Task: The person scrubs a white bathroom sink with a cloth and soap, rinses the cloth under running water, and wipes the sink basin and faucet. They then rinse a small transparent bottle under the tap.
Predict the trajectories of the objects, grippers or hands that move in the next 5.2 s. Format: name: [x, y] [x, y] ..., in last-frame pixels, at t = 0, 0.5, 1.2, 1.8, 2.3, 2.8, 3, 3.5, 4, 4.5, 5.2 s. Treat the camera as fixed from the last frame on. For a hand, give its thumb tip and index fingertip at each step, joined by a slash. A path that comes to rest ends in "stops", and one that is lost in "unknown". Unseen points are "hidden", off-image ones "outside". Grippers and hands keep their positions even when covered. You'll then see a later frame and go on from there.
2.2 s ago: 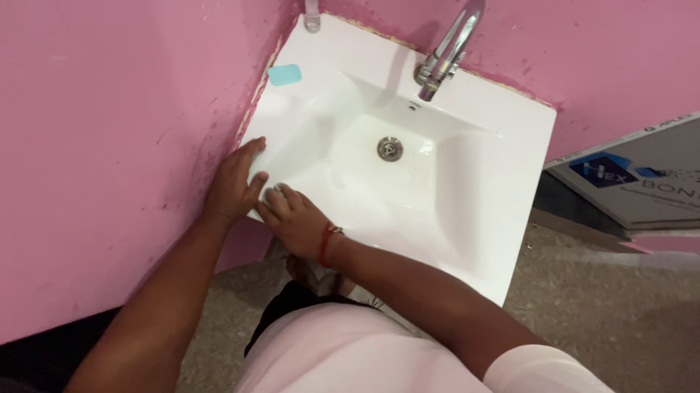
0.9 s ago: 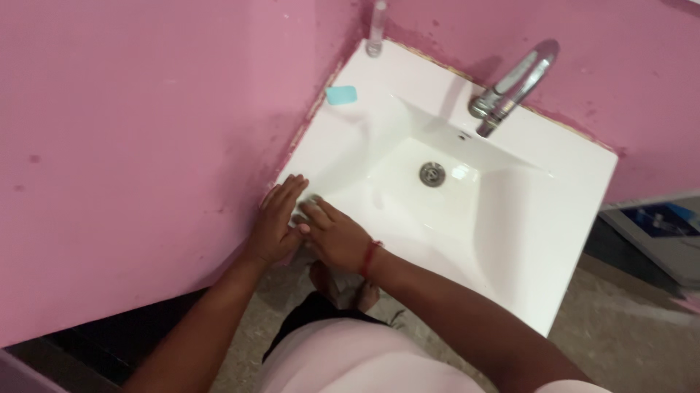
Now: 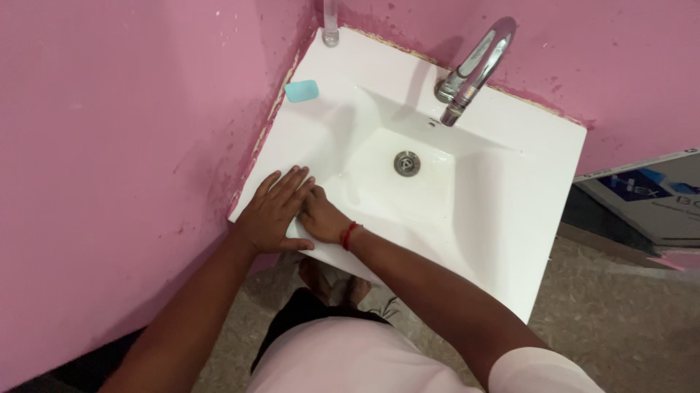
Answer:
crumpled grey cloth: [411, 228] [350, 177] [394, 211] [367, 214] [399, 222] [408, 275] [477, 308] [506, 208] [491, 267] [531, 241] [527, 163]
left hand: [317, 247]/[311, 178] [317, 244]/[313, 178] [318, 239]/[314, 177] [318, 240]/[316, 179] [316, 237]/[315, 179] [316, 234]/[316, 181] [317, 231]/[316, 178] [320, 230]/[319, 175] [316, 210]/[303, 159] [306, 187]/[307, 140] [304, 187]/[307, 140]
right hand: [298, 214]/[293, 194] [356, 184]/[348, 173] [394, 220]/[389, 212] [370, 221]/[365, 215] [391, 221]/[397, 210] [402, 292]/[406, 277] [467, 319]/[474, 302] [491, 210]/[521, 181] [483, 278]/[493, 244] [511, 238]/[550, 218] [518, 167]/[538, 141]

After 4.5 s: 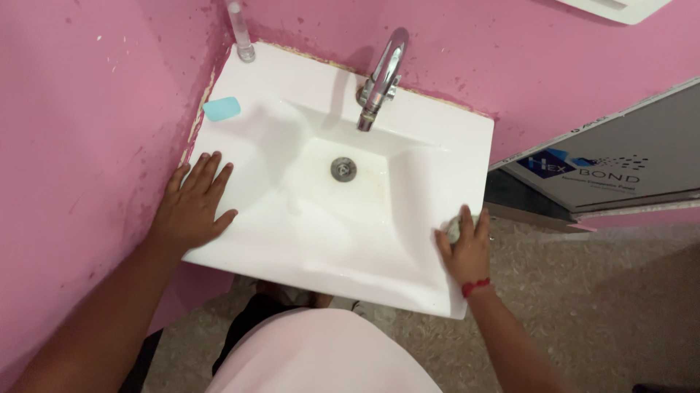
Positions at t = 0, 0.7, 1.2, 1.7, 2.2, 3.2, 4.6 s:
crumpled grey cloth: [456, 229] [442, 159] [415, 123] [406, 114] [453, 126] [396, 117] [412, 135]
right hand: [438, 230]/[468, 205] [434, 163]/[448, 138] [404, 127]/[424, 106] [394, 116]/[423, 100] [452, 139]/[459, 128] [380, 137]/[387, 111] [413, 147]/[413, 133]

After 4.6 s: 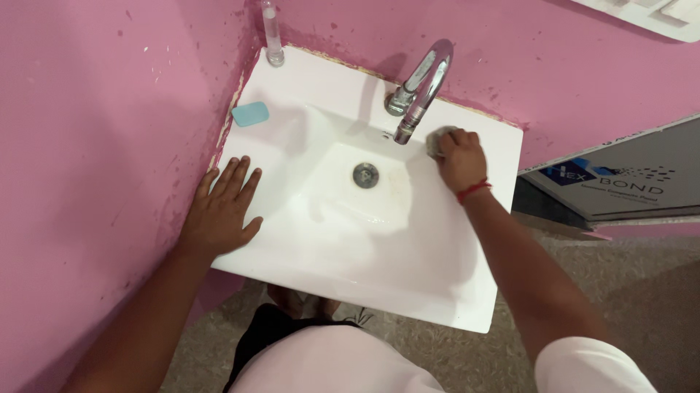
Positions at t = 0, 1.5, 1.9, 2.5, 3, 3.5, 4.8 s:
crumpled grey cloth: [441, 142] [302, 107] [260, 189] [258, 184] [259, 184] [261, 185] [230, 222]
light blue soap bar: [250, 114] [250, 114] [250, 114] [248, 116] [290, 83] hidden hidden
left hand: [258, 219]/[256, 169] [259, 219]/[255, 169] [264, 218]/[250, 166] [261, 214]/[254, 169] [261, 213]/[254, 169] [261, 214]/[255, 169] [229, 237]/[216, 209]
right hand: [440, 155]/[441, 140] [310, 131]/[300, 114] [267, 199]/[253, 185] [263, 136]/[242, 120] [298, 85]/[288, 72] [334, 131]/[347, 93] [222, 193]/[250, 154]

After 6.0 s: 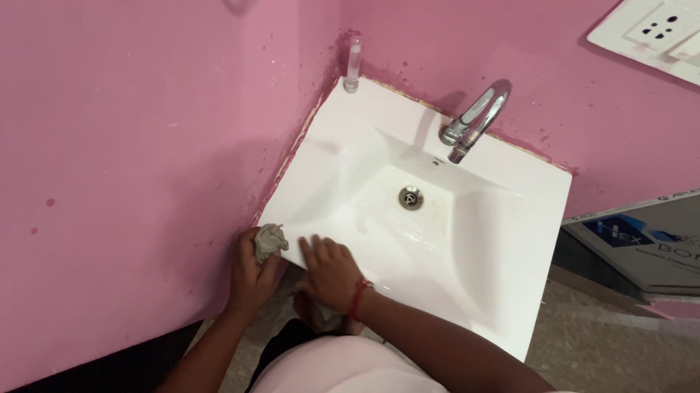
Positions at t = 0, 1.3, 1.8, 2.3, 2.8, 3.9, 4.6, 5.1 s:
crumpled grey cloth: [270, 241] [293, 239] [292, 237] [293, 238] [295, 238] [354, 192] [326, 133] [308, 146]
light blue soap bar: hidden hidden hidden hidden [397, 158] [398, 95] stops
left hand: [276, 250]/[266, 231] [295, 250]/[282, 229] [295, 249]/[283, 228] [296, 250]/[283, 228] [298, 250]/[286, 229] [305, 226]/[306, 195] [311, 222]/[303, 183] [315, 224]/[302, 176]
right hand: [301, 285]/[306, 239] [399, 292]/[411, 266] [336, 284]/[342, 248] [397, 296]/[388, 278] [405, 162]/[404, 145] [352, 201]/[351, 183] [332, 143]/[333, 116] [310, 163]/[307, 133]

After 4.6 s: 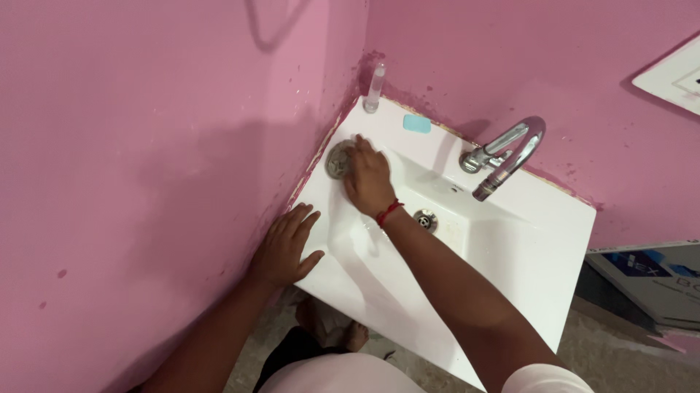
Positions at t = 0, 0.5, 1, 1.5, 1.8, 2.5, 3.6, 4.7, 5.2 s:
crumpled grey cloth: [341, 160] [321, 170] [319, 186] [386, 151] [316, 179] [311, 228] [338, 150] [387, 146] [354, 165]
left hand: [321, 253]/[315, 212] [325, 255]/[314, 205] [327, 258]/[312, 204] [326, 258]/[312, 202] [330, 264]/[311, 202] [328, 269]/[312, 205] stops
right hand: [347, 170]/[350, 143] [322, 188]/[321, 157] [313, 218]/[312, 190] [376, 162]/[391, 135] [309, 194]/[318, 161] [301, 240]/[293, 211] [315, 174]/[336, 138] [363, 159]/[387, 131] [337, 175]/[356, 147]

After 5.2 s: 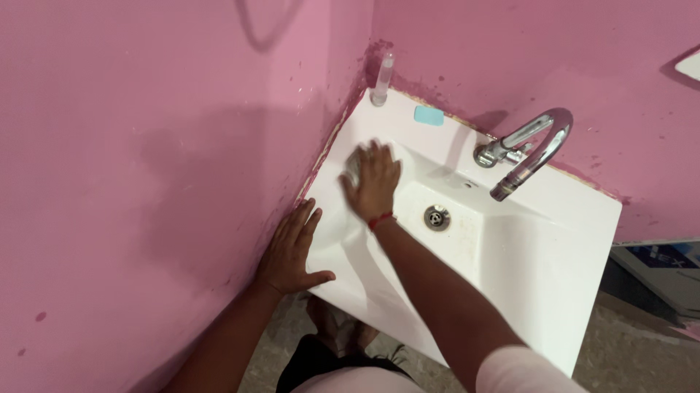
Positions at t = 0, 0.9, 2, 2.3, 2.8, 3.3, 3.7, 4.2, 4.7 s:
crumpled grey cloth: [359, 164] [382, 194] [350, 299] [479, 338] [329, 264] [406, 256] [446, 297] [361, 292] [331, 264]
left hand: [337, 277]/[317, 209] [335, 277]/[317, 210] [341, 322]/[349, 275] [327, 315]/[344, 259] [336, 292]/[337, 230] [335, 283]/[332, 229] [336, 283]/[330, 228] [334, 284]/[330, 229] [330, 271]/[332, 228]
right hand: [341, 175]/[361, 145] [360, 174]/[394, 194] [349, 342]/[340, 301] [457, 362]/[469, 322] [323, 287]/[324, 253] [379, 275]/[394, 246] [432, 325]/[436, 284] [360, 314]/[352, 279] [322, 278]/[331, 251]

